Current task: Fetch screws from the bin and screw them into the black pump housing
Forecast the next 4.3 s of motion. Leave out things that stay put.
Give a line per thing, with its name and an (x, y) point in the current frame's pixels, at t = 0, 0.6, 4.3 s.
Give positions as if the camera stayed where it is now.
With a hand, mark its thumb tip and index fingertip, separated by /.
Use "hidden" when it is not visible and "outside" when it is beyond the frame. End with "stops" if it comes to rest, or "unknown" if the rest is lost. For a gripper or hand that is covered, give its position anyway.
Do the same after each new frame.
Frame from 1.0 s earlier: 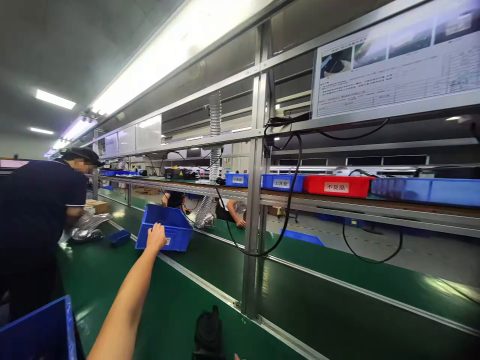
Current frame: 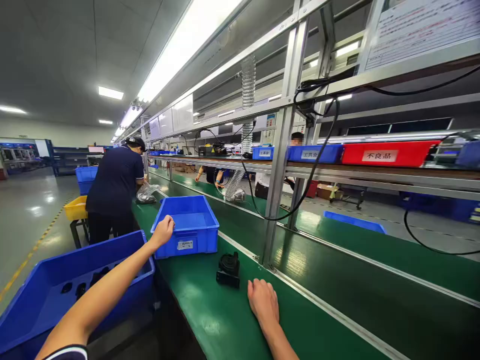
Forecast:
left hand: (172, 221)/(172, 225) (161, 228)/(163, 230) (227, 248)/(225, 252)
right hand: (251, 283)/(254, 291) (252, 279)/(253, 280) unknown

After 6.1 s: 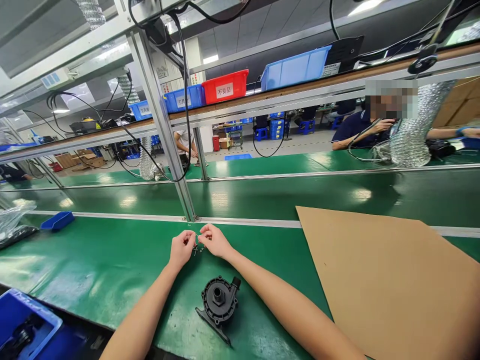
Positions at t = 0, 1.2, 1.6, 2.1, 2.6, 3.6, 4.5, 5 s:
small silver screw: (199, 236) (221, 277) stops
small silver screw: hidden hidden hidden hidden hidden (202, 251) (198, 290) (204, 295)
left hand: (195, 235)/(197, 238) (189, 229)/(190, 224) (187, 230)/(189, 227) (186, 230)/(186, 233) (186, 232)/(185, 235) stops
right hand: (199, 238)/(201, 234) (233, 272)/(229, 279) (224, 281)/(218, 277) (191, 252)/(189, 250) (203, 240)/(199, 242) (207, 251)/(202, 247) (200, 295)/(197, 296) (206, 302)/(202, 297)

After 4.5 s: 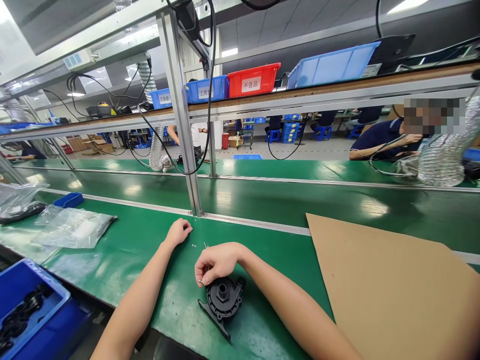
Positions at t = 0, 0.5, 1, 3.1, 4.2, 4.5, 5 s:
left hand: (190, 228)/(190, 230) (191, 229)/(191, 230) (190, 229)/(190, 230) (183, 275)/(176, 284) (207, 226)/(206, 228) stops
right hand: (203, 287)/(200, 288) (209, 295)/(204, 289) (212, 289)/(198, 284) (208, 226)/(207, 221) (206, 226)/(208, 224) stops

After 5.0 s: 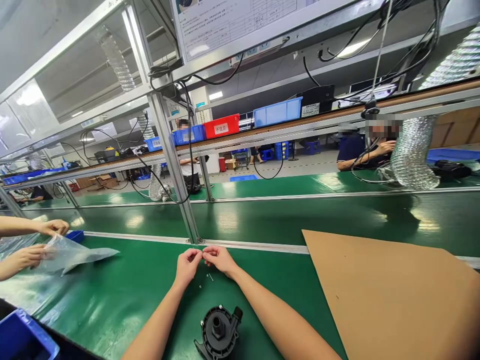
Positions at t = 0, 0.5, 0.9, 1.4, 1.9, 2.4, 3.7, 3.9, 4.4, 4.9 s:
small silver screw: (203, 252) (202, 249) (212, 284) (236, 333) (237, 328) (237, 328) hidden hidden hidden hidden
small silver screw: (210, 277) (210, 277) (210, 277) (210, 277) (210, 277) (215, 270) (222, 287) (232, 287) (255, 268) (243, 285)
left hand: (203, 253)/(203, 255) (198, 249)/(199, 252) (191, 253)/(191, 246) (186, 256)/(187, 257) (187, 260)/(187, 260) (187, 261)/(192, 258) outside (192, 352)/(193, 359) (246, 274)/(247, 275) (241, 282)/(241, 287)
right hand: (203, 255)/(202, 254) (201, 252)/(202, 254) (214, 282)/(221, 282) (236, 334)/(242, 325) (220, 308)/(231, 303) (220, 272)/(220, 273) (228, 307)/(228, 308) (241, 297)/(240, 299) (266, 272)/(264, 270) (253, 289)/(250, 283)

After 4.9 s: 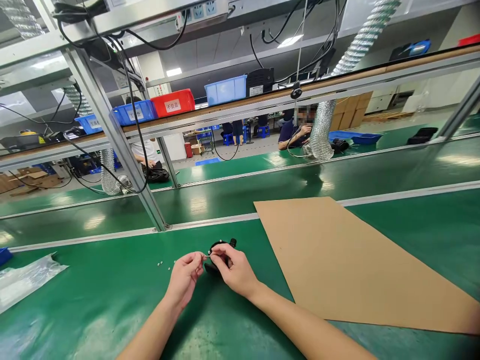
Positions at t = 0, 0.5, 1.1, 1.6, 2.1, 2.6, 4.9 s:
small silver screw: (208, 256) (206, 256) (207, 259) (206, 260) (222, 255) hidden hidden
left hand: (203, 254)/(205, 259) (203, 254)/(205, 258) (204, 256)/(205, 259) (202, 258)/(205, 265) (198, 252)/(201, 251) (187, 243)/(189, 241) (33, 84)/(37, 83)
right hand: (213, 257)/(211, 253) (212, 257)/(211, 255) (211, 260)/(209, 256) (208, 264)/(206, 256) (225, 256)/(222, 261) (232, 263)/(225, 266) (195, 278)/(191, 262)

